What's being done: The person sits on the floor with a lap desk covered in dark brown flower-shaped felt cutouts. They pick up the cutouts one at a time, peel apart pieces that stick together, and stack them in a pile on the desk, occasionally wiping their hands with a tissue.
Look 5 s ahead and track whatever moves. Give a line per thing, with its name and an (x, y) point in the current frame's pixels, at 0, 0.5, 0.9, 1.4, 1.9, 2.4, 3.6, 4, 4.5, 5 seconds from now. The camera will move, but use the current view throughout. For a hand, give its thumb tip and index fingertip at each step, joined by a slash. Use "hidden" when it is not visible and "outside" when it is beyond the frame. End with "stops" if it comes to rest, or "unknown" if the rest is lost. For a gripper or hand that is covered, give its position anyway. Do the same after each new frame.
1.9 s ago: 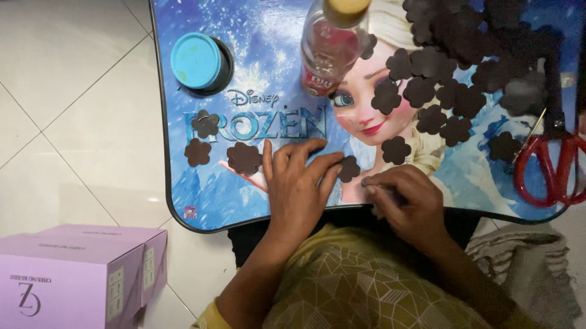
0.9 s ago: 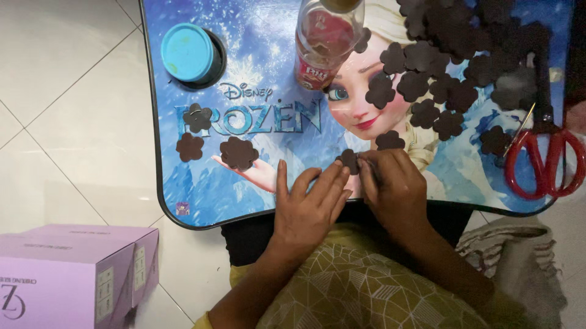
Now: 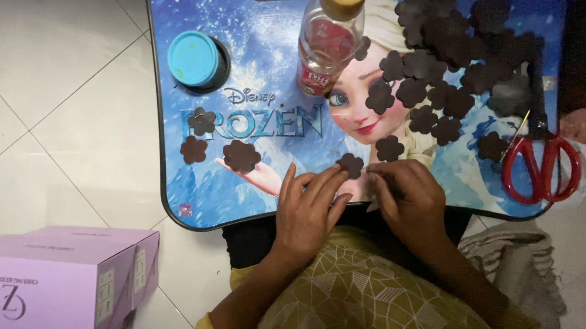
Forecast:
white tissue: (374, 201) (367, 189) (384, 187) (393, 182) hidden hidden hidden hidden hidden hidden
dark brown flower cutout: (351, 165) (362, 162) (376, 158) (401, 150) stops
dark brown flower cutout: hidden (247, 153) (246, 152) (344, 166) (336, 163) (336, 161) (345, 162) stops
left hand: (347, 197)/(344, 173) (255, 163)/(229, 143) (252, 164)/(239, 142) (333, 175)/(334, 153) (340, 195)/(334, 175) (336, 194)/(335, 175) (333, 178)/(328, 168) (338, 167)/(338, 154) (338, 169)/(338, 153) (339, 167)/(336, 144)
right hand: (372, 179)/(372, 172) (362, 168)/(359, 158) (387, 162)/(387, 154) (400, 163)/(403, 156) (335, 162)/(334, 153) (337, 159)/(339, 153) (367, 166)/(368, 154) (361, 167)/(360, 159) (357, 179)/(358, 168) (359, 176)/(362, 168)

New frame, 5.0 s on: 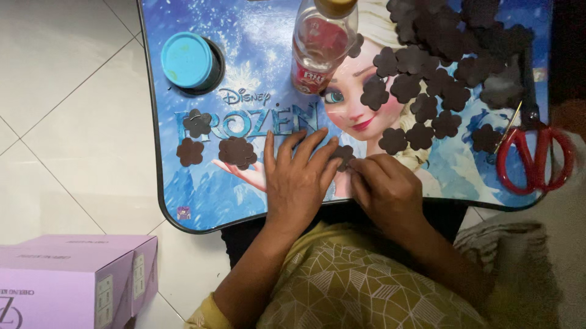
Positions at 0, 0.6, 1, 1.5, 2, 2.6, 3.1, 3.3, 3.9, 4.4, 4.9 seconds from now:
white tissue: hidden (384, 188) (374, 188) (375, 177) (377, 165) (379, 174) (342, 187) (338, 189) (349, 190) stops
dark brown flower cutout: (343, 157) (354, 166) (353, 167) (409, 111) stops
dark brown flower cutout: hidden hidden hidden hidden (240, 150) (338, 175) (339, 160) stops
left hand: (337, 163)/(334, 140) (345, 182)/(350, 172) (346, 193)/(348, 176) (309, 179)/(306, 156) (250, 162)/(226, 139) (331, 179)/(326, 162) (327, 179)/(332, 160) (326, 178)/(331, 160) (325, 180)/(331, 163) (326, 179)/(331, 164) (333, 180)/(337, 145)
right hand: (357, 171)/(360, 163) (387, 161)/(390, 154) (374, 170)/(375, 161) (342, 212)/(339, 200) (379, 136)/(381, 133) (386, 154)/(385, 142) (347, 178)/(346, 166) (345, 184)/(341, 171) (353, 177)/(354, 168) (354, 158)/(356, 153) (355, 175)/(357, 167)

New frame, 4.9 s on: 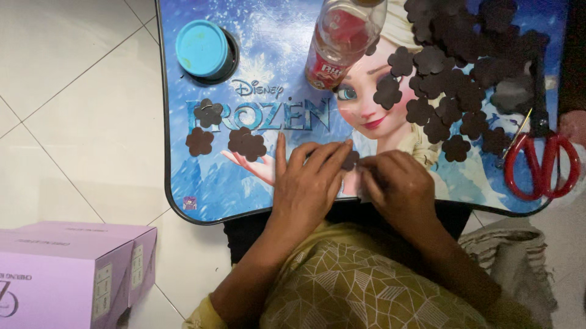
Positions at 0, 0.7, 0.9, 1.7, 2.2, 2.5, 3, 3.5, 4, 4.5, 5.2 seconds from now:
white tissue: (362, 187) hidden hidden (363, 194) (381, 188) (380, 189) (362, 195) (364, 190) (355, 192) (371, 181) (360, 191)
dark brown flower cutout: (350, 160) (348, 167) (348, 166) (348, 170) (360, 168) (356, 168) (355, 165) (352, 167) (342, 166) (350, 169) (348, 174)
left hand: (343, 176)/(349, 141) (341, 176)/(348, 160) (341, 176)/(350, 160) (340, 176)/(339, 149) (346, 182)/(351, 175) (342, 195)/(346, 180) (344, 196)/(348, 175) (344, 194)/(347, 176) (342, 194)/(343, 178) (344, 195)/(346, 178) (342, 200)/(347, 181)
right hand: (364, 172)/(367, 165) (360, 183)/(364, 177) (353, 185)/(356, 175) (368, 171)/(370, 166) (391, 162)/(393, 155) (388, 164)/(390, 157) (367, 178)/(370, 174) (361, 164)/(362, 156) (350, 160)/(353, 156) (371, 148)/(374, 144) (353, 162)/(357, 157)

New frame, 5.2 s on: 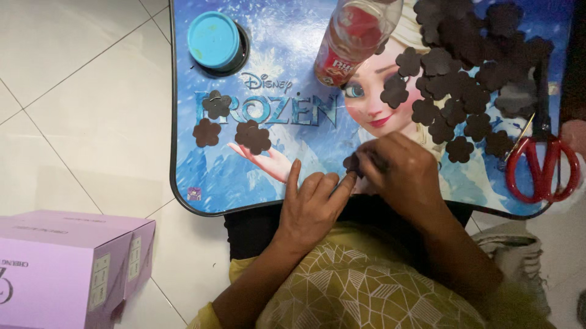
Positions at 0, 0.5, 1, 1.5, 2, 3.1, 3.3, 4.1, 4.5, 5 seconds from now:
plastic bottle with red label and yellow cap: (355, 38) (355, 38) (355, 38) (355, 38) (355, 38) (355, 38) (353, 29) (428, 47) (382, 43) (389, 49)
white tissue: (364, 185) (366, 195) (365, 205) (364, 215) (387, 215) hidden hidden hidden hidden hidden
dark brown flower cutout: (355, 164) (356, 163) (356, 159) (358, 166) (366, 165) (407, 131) stops
dark brown flower cutout: hidden hidden hidden hidden hidden hidden hidden (260, 142) (335, 160) (335, 160)
left hand: (345, 194)/(351, 175) (348, 183)/(351, 172) (353, 152)/(353, 141) (352, 156)/(360, 146) (379, 161)/(374, 155) (266, 146)/(256, 126) (262, 142)/(250, 123) (265, 145)/(255, 135) (334, 159)/(336, 150) (328, 168)/(327, 152)
right hand: (358, 156)/(363, 151) (364, 171)/(370, 166) (351, 173)/(354, 164) (362, 197)/(360, 189) (383, 210)/(384, 201) outside outside (523, 14)/(540, 1) (439, 28)/outside (365, 160)/(358, 145)

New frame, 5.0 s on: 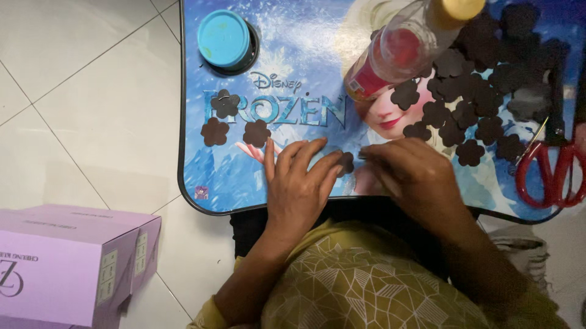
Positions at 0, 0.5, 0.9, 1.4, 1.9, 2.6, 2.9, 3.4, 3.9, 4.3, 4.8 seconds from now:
white tissue: hidden hidden hidden (358, 190) (355, 190) (358, 188) (384, 192) (396, 192) (360, 192) (389, 199) (370, 188)
dark brown flower cutout: (343, 163) (343, 164) (345, 162) (344, 158) (343, 158) (344, 158) (347, 161) (358, 175) (358, 174) (357, 175) (375, 136)
left hand: (336, 170)/(335, 155) (339, 170)/(339, 152) (339, 169)/(339, 152) (335, 169)/(332, 158) (334, 169)/(330, 164) (336, 168)/(329, 150) (336, 168)/(334, 155) (344, 198)/(345, 185) (348, 198)/(347, 180) (347, 200)/(349, 179) (261, 143)/(246, 127)
right hand: (374, 164)/(367, 149) (361, 172)/(359, 159) (359, 174)/(360, 165) (360, 172)/(362, 163) (352, 172)/(355, 164) (358, 168)/(361, 162) (379, 174)/(381, 168) (397, 170)/(400, 163) (367, 188)/(371, 180) (381, 179)/(386, 174) (373, 165)/(374, 157)

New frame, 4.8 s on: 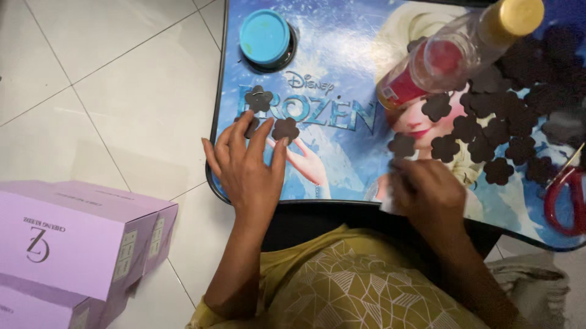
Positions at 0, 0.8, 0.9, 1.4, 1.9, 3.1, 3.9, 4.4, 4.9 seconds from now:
white tissue: (390, 196) (384, 202) (383, 201) (380, 199) (376, 198) (409, 195) (409, 208) (466, 195) (490, 201)
dark brown flower cutout: (401, 145) (415, 131) (415, 131) (415, 131) (415, 131) (415, 131) (415, 131) (415, 131) hidden
dark brown flower cutout: (286, 130) (372, 174) (375, 174) (375, 172) (376, 171) (391, 174) (393, 173) (399, 179) (406, 157)
left hand: (287, 141)/(274, 124) (361, 181)/(368, 165) (362, 180)/(368, 164) (360, 178)/(367, 162) (361, 178)/(367, 161) (376, 185)/(378, 180) (377, 180)/(382, 166) (387, 176)/(386, 169) (442, 156)/(453, 136)
right hand: (395, 174)/(397, 166) (387, 180)/(391, 171) (379, 188)/(382, 178) (367, 193)/(370, 182) (366, 193)/(370, 182) (419, 167)/(423, 159) (408, 188)/(413, 181) (482, 178)/(497, 163) outside

